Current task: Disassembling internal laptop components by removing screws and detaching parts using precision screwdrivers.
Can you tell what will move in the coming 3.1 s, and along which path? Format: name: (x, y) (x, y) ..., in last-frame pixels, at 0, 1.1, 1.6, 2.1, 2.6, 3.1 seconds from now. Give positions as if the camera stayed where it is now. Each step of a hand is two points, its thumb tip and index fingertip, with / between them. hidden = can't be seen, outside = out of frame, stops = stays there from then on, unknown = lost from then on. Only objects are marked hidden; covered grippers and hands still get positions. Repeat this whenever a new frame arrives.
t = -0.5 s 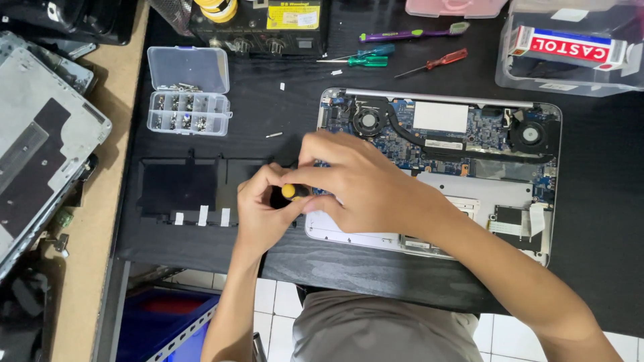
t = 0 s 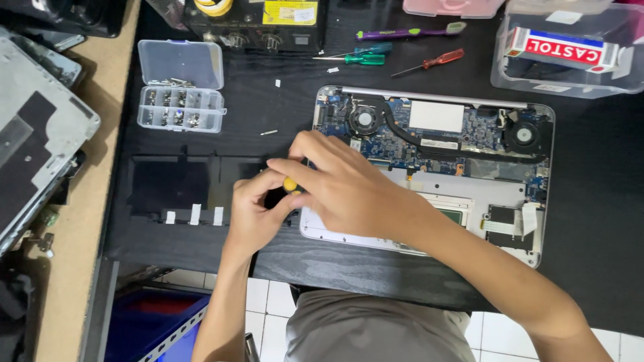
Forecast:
yellow and black screwdriver: (293, 185) (293, 187) (297, 189) (308, 181) (316, 169) (345, 141)
left hand: (308, 197)/(300, 187) (312, 190)/(287, 191) (316, 195)/(298, 188) (301, 188)/(294, 182) (312, 198)/(309, 180) (263, 161)/(265, 161)
right hand: (298, 192)/(276, 171) (303, 179)/(279, 178) (304, 186)/(292, 186) (306, 188)/(288, 179) (315, 170)/(295, 154) (337, 149)/(329, 124)

